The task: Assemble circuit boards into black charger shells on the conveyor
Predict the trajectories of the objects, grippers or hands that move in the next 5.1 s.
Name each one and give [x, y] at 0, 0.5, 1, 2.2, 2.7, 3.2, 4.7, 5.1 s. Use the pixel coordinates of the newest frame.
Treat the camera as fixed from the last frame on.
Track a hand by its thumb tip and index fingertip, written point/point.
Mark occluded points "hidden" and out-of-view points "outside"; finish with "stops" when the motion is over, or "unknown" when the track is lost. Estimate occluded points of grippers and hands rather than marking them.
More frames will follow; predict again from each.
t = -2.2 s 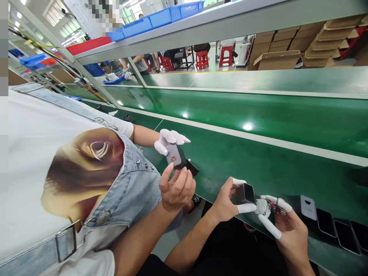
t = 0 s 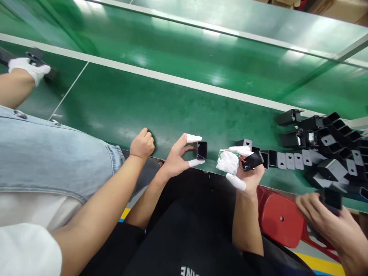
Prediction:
black charger shell: [201, 150] [206, 163] hidden [202, 162] [203, 163] stops
circuit board with black plug cap: [236, 161] [232, 166] [227, 174] [216, 169] [214, 165] [215, 165] [229, 181] [223, 176]
left hand: [205, 163]/[201, 139] [207, 176]/[204, 146] unknown

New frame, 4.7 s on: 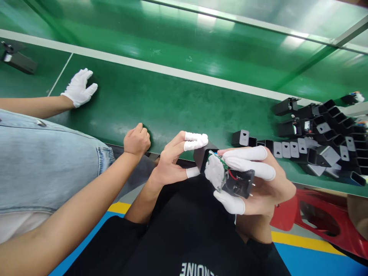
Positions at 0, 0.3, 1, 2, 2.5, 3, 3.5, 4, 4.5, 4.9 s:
circuit board with black plug cap: [224, 176] [218, 171] [213, 166] [234, 168] [247, 170] [237, 174] [224, 167] [215, 164] [212, 162] [212, 158]
left hand: [146, 136]/[164, 130] [144, 133]/[165, 129] [144, 137]/[168, 131] [150, 144]/[165, 128] [151, 144]/[167, 132] [179, 156]/[179, 137] [207, 180]/[201, 145] [202, 179]/[197, 147] [209, 187]/[205, 148] [210, 179]/[207, 145]
right hand: [215, 183]/[235, 162] [209, 185]/[228, 158] [208, 178]/[219, 157] unknown

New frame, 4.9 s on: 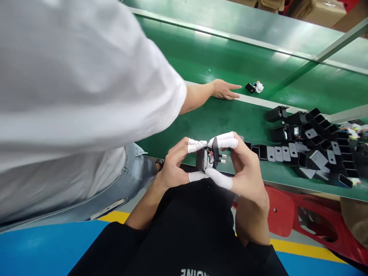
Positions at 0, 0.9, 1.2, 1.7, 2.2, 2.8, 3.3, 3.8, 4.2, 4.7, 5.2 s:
black charger shell: [201, 159] [211, 150] [212, 148] [212, 150] [216, 150] [216, 149] [213, 153] [212, 147] [206, 144] [209, 149] [209, 146]
circuit board with black plug cap: [210, 158] hidden hidden hidden hidden hidden [211, 137] hidden hidden hidden hidden
left hand: [209, 179]/[206, 146] [209, 166]/[207, 142] [206, 154]/[204, 137] [207, 153]/[202, 139] [215, 160]/[210, 140] [215, 155]/[207, 143] [214, 168]/[212, 141] [168, 108]/[165, 105] [205, 149]/[199, 138] [207, 150]/[200, 142] [181, 120]/[177, 110]
right hand: [206, 170]/[211, 150] [217, 158]/[217, 140] [220, 151]/[216, 140] [221, 153]/[218, 141] [221, 157]/[222, 145] [222, 152]/[220, 144] [213, 164]/[224, 143] [214, 153]/[216, 143] [210, 146]/[210, 145] [216, 145]/[213, 149] [216, 134]/[212, 143]

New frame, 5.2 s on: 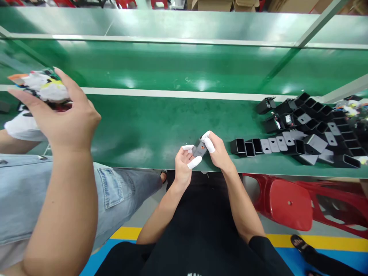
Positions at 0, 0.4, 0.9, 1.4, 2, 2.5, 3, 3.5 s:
black charger shell: [200, 150] [200, 148] [203, 164] [205, 171] [204, 160] [203, 150] stops
left hand: [168, 130]/[166, 120] [200, 149]/[191, 141] [199, 170]/[197, 157] [200, 178]/[202, 161] [204, 175]/[199, 155] [198, 151]/[200, 149] [193, 156]/[201, 154] [195, 152]/[202, 151]
right hand: [204, 136]/[204, 146] [202, 139]/[205, 146] [206, 176]/[210, 155] [210, 180]/[212, 162] [207, 173]/[211, 158] [206, 141]/[206, 146] [204, 136]/[210, 152] [209, 139]/[206, 149]

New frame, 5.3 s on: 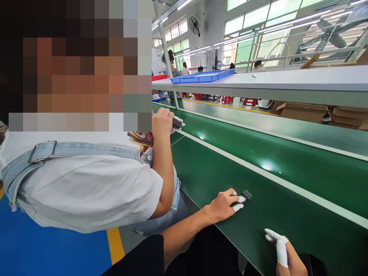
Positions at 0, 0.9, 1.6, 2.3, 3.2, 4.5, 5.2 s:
black charger shell: [237, 199] [243, 201] [235, 197] [238, 200] [251, 212] [246, 208] [257, 202]
circuit board with black plug cap: [247, 195] hidden [238, 189] [244, 196] [260, 204] [257, 202] [258, 199]
left hand: [245, 207]/[243, 204] [232, 205]/[241, 198] [237, 201]/[236, 198] [242, 207]/[238, 203] [240, 211]/[246, 205] [239, 209]/[247, 203] [247, 206]/[253, 198]
right hand: [277, 243]/[268, 233] [279, 237]/[267, 229] [276, 235]/[266, 229] [276, 234]/[267, 230] [276, 234]/[267, 228] [265, 247]/[273, 256] [259, 239]/[258, 246]

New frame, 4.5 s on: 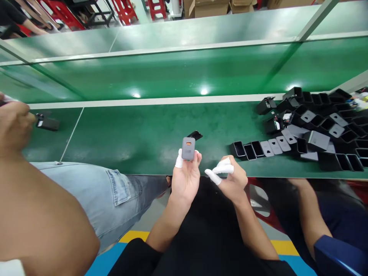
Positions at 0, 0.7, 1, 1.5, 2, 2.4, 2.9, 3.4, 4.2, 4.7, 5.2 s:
black charger shell: [188, 149] [193, 138] [193, 139] [189, 147] [118, 115] [104, 116] [117, 115] [129, 116] [167, 128] [163, 134] [163, 133]
circuit board with black plug cap: [194, 136] [193, 134] [192, 133] [191, 131] [124, 107] [112, 106] [123, 101] [131, 102] [167, 119] [164, 127] [162, 125]
left hand: [183, 153]/[187, 143] [186, 148]/[188, 137] [186, 148]/[189, 140] [178, 146]/[182, 143] [123, 125]/[124, 115] [110, 125]/[109, 118] [122, 121]/[121, 121] [68, 123]/[84, 128] [161, 129]/[165, 128] [166, 137]/[166, 137] [164, 136]/[168, 137]
right hand: [208, 170]/[214, 173] [205, 163]/[206, 166] [205, 163]/[206, 166] [205, 162]/[206, 165] [206, 167]/[207, 162] [205, 168]/[206, 163] [204, 169]/[207, 164] [201, 167]/[204, 163] [204, 172]/[206, 166] [204, 175]/[206, 170] [203, 175]/[206, 169]

